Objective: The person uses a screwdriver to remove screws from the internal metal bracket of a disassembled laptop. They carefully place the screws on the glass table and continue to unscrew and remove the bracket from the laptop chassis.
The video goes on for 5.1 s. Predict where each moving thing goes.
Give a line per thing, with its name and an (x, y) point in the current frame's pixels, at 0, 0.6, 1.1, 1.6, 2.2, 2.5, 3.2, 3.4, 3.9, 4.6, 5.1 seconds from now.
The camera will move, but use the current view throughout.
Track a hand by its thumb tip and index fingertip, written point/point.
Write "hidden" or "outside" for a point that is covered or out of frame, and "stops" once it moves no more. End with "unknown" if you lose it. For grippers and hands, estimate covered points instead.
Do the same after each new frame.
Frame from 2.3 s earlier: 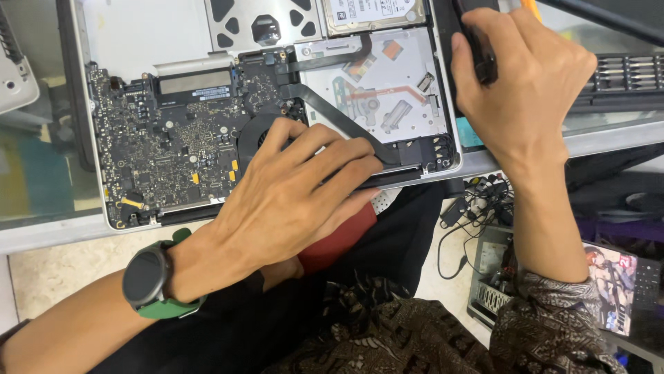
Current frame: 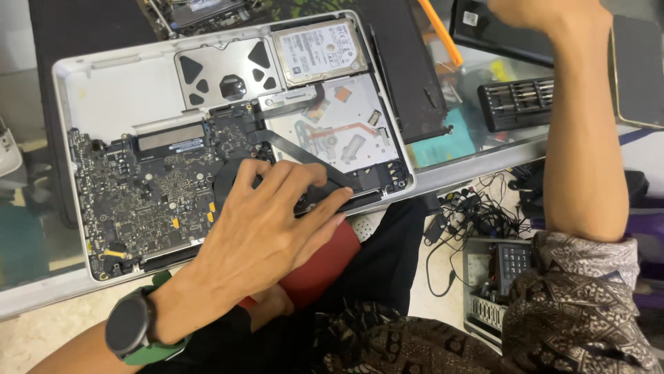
black precision screwdriver: (382, 75) (384, 78) (403, 76) (394, 106) (363, 218) (351, 212) (177, 154) (173, 158) (337, 194) (372, 204) (338, 194)
small silver screwdriver bit: hidden hidden hidden hidden (510, 128) (464, 128) hidden hidden hidden hidden hidden
left hand: (338, 211)/(345, 187) (339, 210)/(346, 186) (338, 209)/(345, 185) (321, 194)/(297, 192) (351, 244)/(334, 191) (343, 231)/(332, 201) (238, 174)/(231, 152) (238, 176)/(230, 153) (321, 214)/(318, 192) (337, 210)/(343, 189) (319, 200)/(319, 176)

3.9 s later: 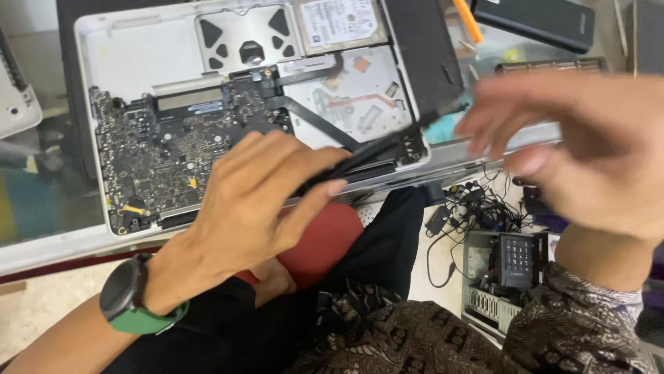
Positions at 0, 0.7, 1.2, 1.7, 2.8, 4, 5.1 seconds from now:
black precision screwdriver: (365, 155) (400, 165) (372, 147) (363, 157) (362, 176) (372, 175) hidden
small silver screwdriver bit: hidden hidden hidden hidden (442, 100) (444, 110) (419, 225)
left hand: (340, 183)/(339, 162) (357, 180)/(363, 160) (341, 167)/(340, 144) (336, 172)/(338, 148) (335, 179)/(339, 153) (329, 172)/(338, 152) (294, 186)/(279, 172)
right hand: (512, 146)/(479, 94) (523, 66)/(522, 88) (443, 81)/(443, 72) (460, 54)/(443, 42) (448, 88)/(461, 82) (437, 105)/(443, 110) (422, 59)/(414, 41)

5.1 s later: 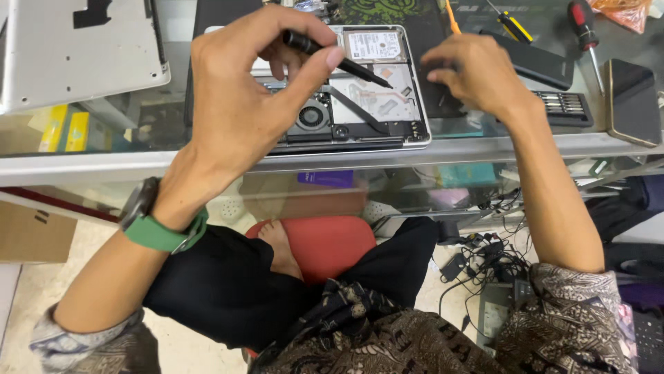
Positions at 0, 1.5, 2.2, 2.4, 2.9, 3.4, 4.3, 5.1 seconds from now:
black precision screwdriver: (334, 58) (335, 69) (338, 69) (338, 71) (342, 96) (333, 90) (331, 90) (334, 95)
left hand: (336, 51)/(330, 47) (336, 114)/(332, 92) (338, 113)/(338, 87) (340, 114)/(339, 92) (341, 115)/(341, 101) (355, 114)/(336, 101) (350, 109)/(327, 107) (348, 115)/(333, 98)
right hand: (431, 75)/(425, 62) (325, 90)/(319, 19) (323, 93)/(332, 25) (324, 97)/(332, 40) (334, 77)/(385, 59) (347, 92)/(343, 90) (352, 92)/(342, 79) (361, 72)/(354, 81)

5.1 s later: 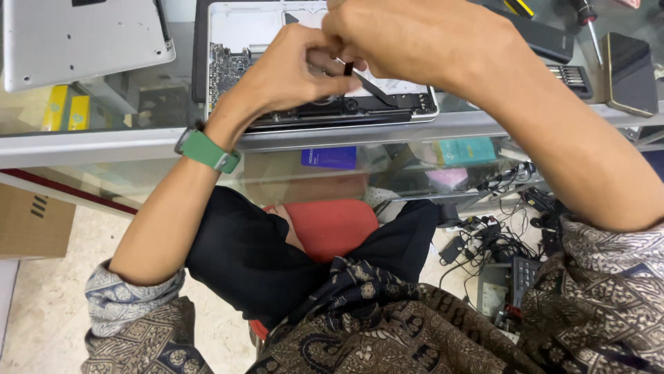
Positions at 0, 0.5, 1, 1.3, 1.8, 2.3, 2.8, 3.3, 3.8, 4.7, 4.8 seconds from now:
black precision screwdriver: (349, 64) (351, 65) (354, 42) (336, 34) (322, 49) (313, 36) (297, 22) (286, 19) (283, 19) (308, 33) (309, 37)
left hand: (362, 85)/(348, 68) (363, 87)/(336, 72) (364, 86)/(340, 72) (361, 85)/(346, 53) (352, 83)/(334, 61) (351, 76)/(339, 50) (345, 48)/(329, 26) (340, 40)/(323, 20) (333, 41)/(319, 18) (360, 45)/(350, 37) (364, 46)/(355, 41)
right hand: (377, 39)/(369, 49) (348, 51)/(368, 49) unknown

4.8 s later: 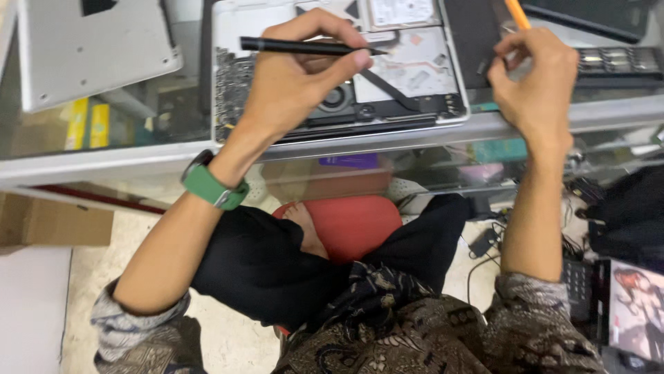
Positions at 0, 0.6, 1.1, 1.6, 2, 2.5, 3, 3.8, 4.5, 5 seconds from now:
black precision screwdriver: (306, 47) (336, 74) (328, 44) (317, 39) (292, 19) (67, 34) (142, 36) (330, 17) (334, 25) (379, 55)
small silver screwdriver bit: (382, 52) (412, 96) (516, 64) hidden hidden hidden hidden hidden hidden hidden
small silver screwdriver bit: hidden hidden hidden hidden hidden hidden hidden hidden (511, 29) (518, 78)
left hand: (370, 54)/(359, 48) (395, 87)/(388, 77) (392, 66)/(382, 51) (371, 40)/(370, 35) (351, 14)/(349, 12) (120, 3)/(150, 11) (196, 6)/(178, 9) (388, 18)/(376, 5) (390, 24)/(382, 15) (437, 78)/(427, 55)
right hand: (505, 63)/(499, 53) (412, 88)/(418, 90) (531, 66)/(522, 62) (569, 44)/(558, 39) (498, 57)/(488, 55) (289, 36)/(281, 32) (556, 22)/(547, 18) (535, 51)/(512, 49) (543, 43)/(514, 42) (524, 80)/(538, 67)

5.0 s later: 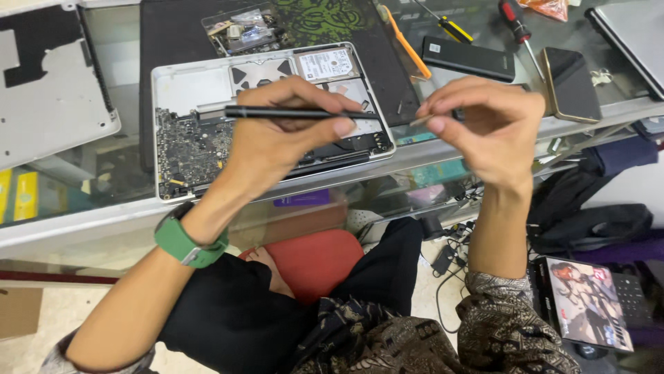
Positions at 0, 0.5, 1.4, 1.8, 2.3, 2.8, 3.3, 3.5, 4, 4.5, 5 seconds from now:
black precision screwdriver: (301, 113) (312, 128) (306, 118) (303, 120) (309, 127) (304, 117) (303, 118) (304, 117) (303, 121) (310, 122) (274, 95)
small silver screwdriver bit: (420, 121) (405, 131) (477, 95) (465, 109) (417, 122) hidden hidden hidden hidden hidden hidden
left hand: (352, 128)/(341, 111) (364, 146)/(347, 132) (358, 129)/(347, 117) (358, 129)/(343, 117) (361, 141)/(345, 129) (357, 125)/(348, 113) (355, 124)/(347, 112) (356, 126)/(348, 114) (354, 131)/(343, 120) (364, 138)/(354, 130) (337, 106)/(331, 102)
right hand: (425, 121)/(432, 111) (403, 135)/(424, 113) (478, 91)/(485, 84) (471, 113)/(477, 105) (428, 113)/(427, 114) (422, 103)/(413, 94) (409, 91)/(404, 91) (405, 94)/(402, 99) (380, 114)/(386, 116) (375, 132)/(385, 127) (400, 130)/(399, 128)

